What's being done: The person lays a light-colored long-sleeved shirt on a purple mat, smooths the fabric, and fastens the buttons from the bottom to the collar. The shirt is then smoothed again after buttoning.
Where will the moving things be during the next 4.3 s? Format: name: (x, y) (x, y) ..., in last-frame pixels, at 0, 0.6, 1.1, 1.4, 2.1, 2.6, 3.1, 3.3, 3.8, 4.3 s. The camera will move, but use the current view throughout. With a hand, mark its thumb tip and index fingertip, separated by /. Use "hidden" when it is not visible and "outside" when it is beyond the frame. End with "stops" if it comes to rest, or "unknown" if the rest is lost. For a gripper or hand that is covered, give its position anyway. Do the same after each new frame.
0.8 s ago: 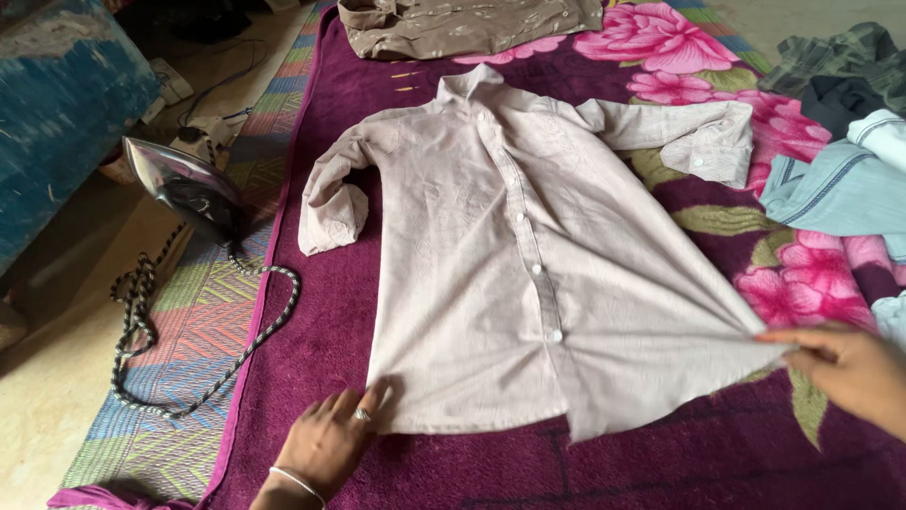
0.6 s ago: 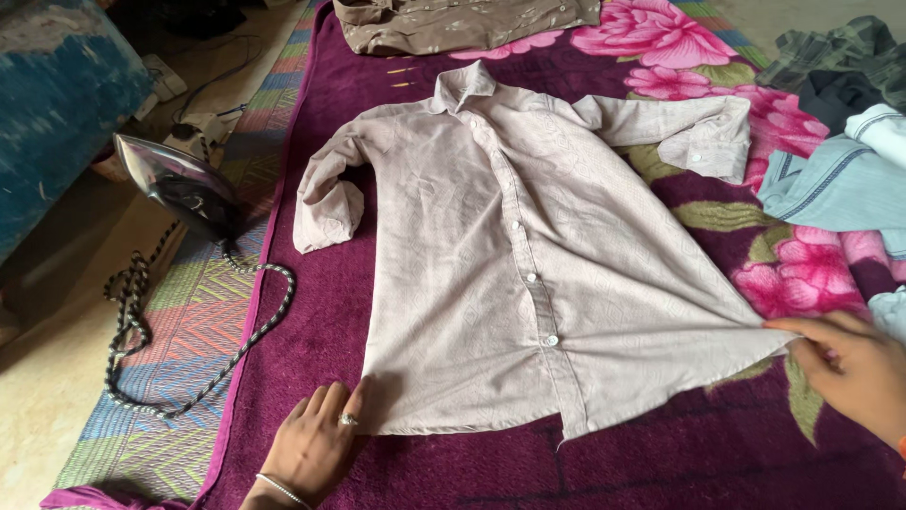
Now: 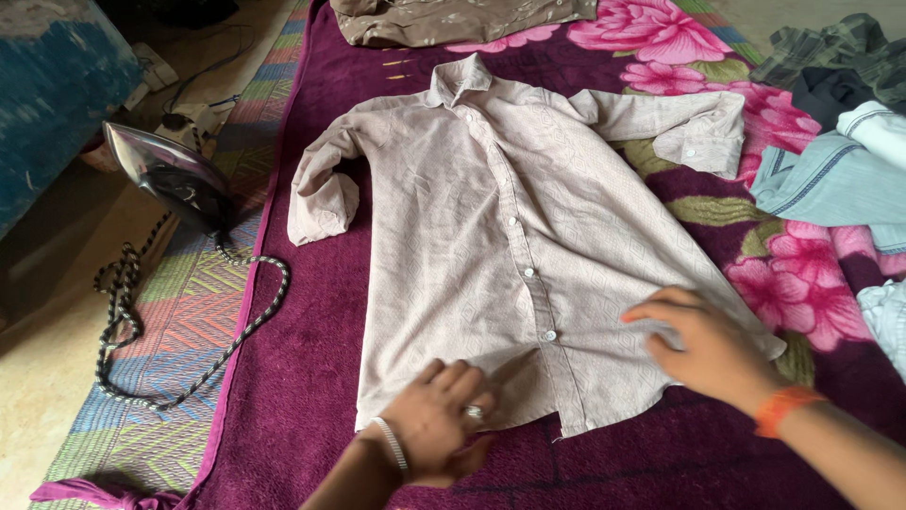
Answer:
left hand: (475, 431)/(483, 399) (548, 451)/(539, 426) (513, 456)/(505, 383) (537, 400)/(560, 375) (488, 378)/(484, 386) (387, 359)/(356, 352) (383, 374)/(353, 379) (383, 380)/(336, 370) (492, 452)/(489, 379) (537, 490)/(560, 409)
right hand: (646, 343)/(628, 321) (577, 330)/(574, 321) (764, 319)/(760, 281) (697, 355)/(674, 334) (601, 427)/(582, 414) (580, 454)/(561, 436) (559, 448)/(556, 433) (569, 442)/(555, 406) (601, 416)/(590, 349) (654, 386)/(648, 368)

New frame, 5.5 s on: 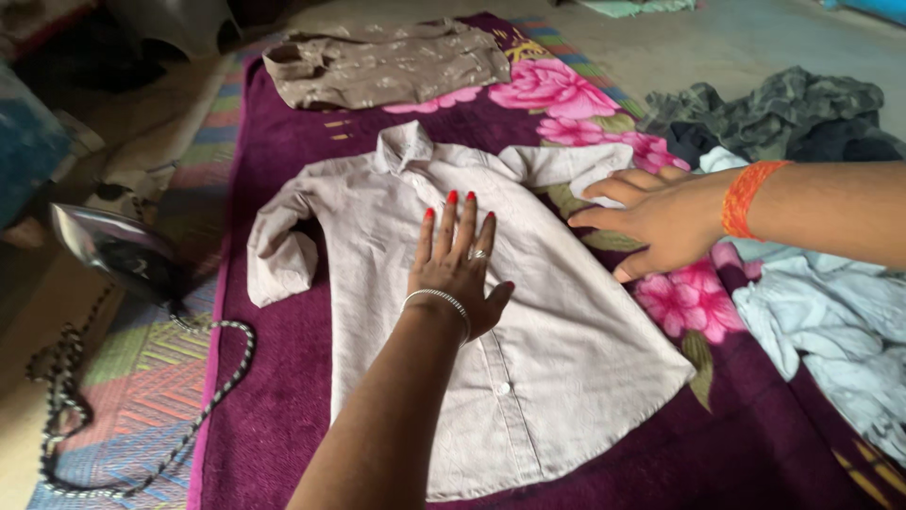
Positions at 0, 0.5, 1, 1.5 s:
pale pink long-sleeved shirt: (484, 283) (502, 269) (501, 239) (472, 241)
left hand: (511, 284)/(487, 209) (527, 231)/(507, 177) (507, 231)/(480, 196) (493, 224)/(462, 197)
right hand: (620, 279)/(570, 220) (588, 200)/(578, 167) (573, 191)/(565, 194) (516, 209)/(522, 201)

